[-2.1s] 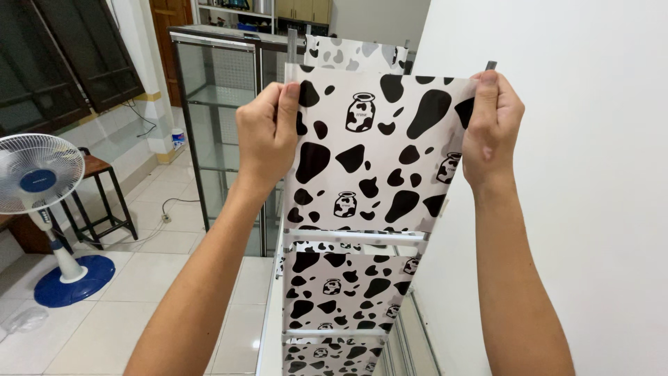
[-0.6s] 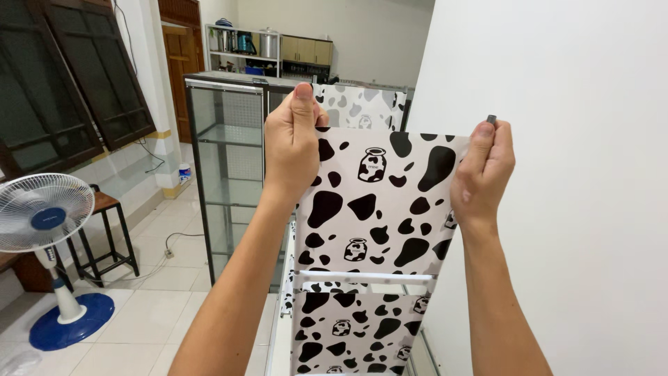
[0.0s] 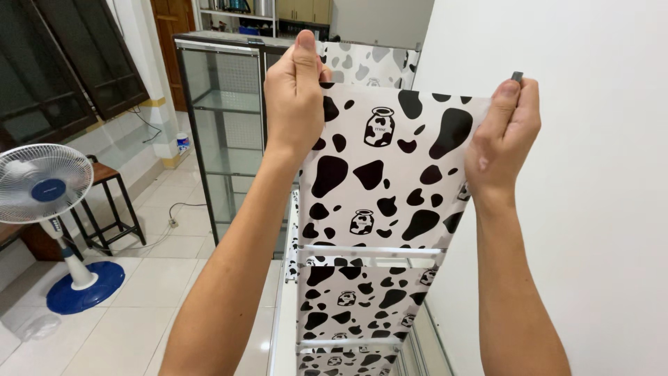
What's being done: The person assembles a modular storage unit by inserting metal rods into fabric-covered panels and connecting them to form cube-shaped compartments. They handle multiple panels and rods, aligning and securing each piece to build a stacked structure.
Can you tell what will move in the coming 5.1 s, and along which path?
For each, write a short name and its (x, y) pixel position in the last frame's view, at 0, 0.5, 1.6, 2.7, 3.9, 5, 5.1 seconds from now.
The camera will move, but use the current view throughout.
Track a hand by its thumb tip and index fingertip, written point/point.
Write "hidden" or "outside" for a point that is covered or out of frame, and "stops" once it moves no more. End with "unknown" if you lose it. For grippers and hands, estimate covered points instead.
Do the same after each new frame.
cow-print fabric side panel with rods: (384, 167) (386, 167) (386, 156) (550, 230) stops
two-rod metal frame with white end connectors: hidden hidden hidden hidden (385, 250) (442, 302) (441, 291)
left hand: (303, 39)/(315, 84) (303, 41)/(318, 85) (312, 94)/(297, 19) (183, 199)/(180, 201) (356, 230)/(358, 232) (400, 267)/(402, 272) (400, 264)/(403, 270)
right hand: (516, 83)/(500, 111) (515, 84)/(494, 108) (496, 110)/(518, 55) (243, 262)/(245, 260) (342, 238)/(347, 242) (413, 297)/(422, 302) (411, 289)/(422, 293)

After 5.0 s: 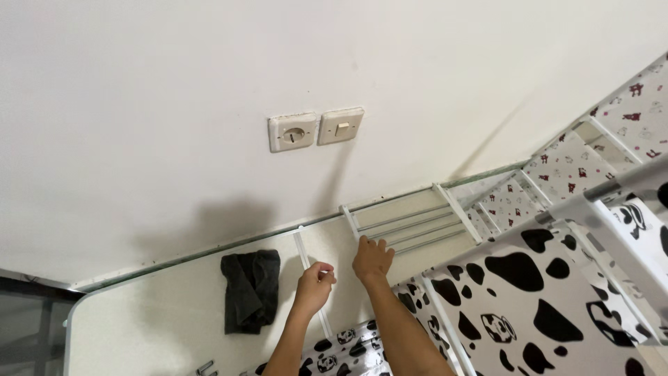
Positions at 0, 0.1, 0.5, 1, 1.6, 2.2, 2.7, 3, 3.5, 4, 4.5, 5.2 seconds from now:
two-rod metal frame with white end connectors: (407, 221) (404, 219) (384, 231) (266, 351) hidden hidden hidden hidden hidden hidden hidden hidden
left hand: (329, 273)/(330, 270) (330, 272)/(330, 268) (300, 273)/(295, 268) (167, 359)/(182, 347) unknown
right hand: (362, 257)/(363, 245) (358, 257)/(360, 243) (325, 273)/(329, 258) outside unknown

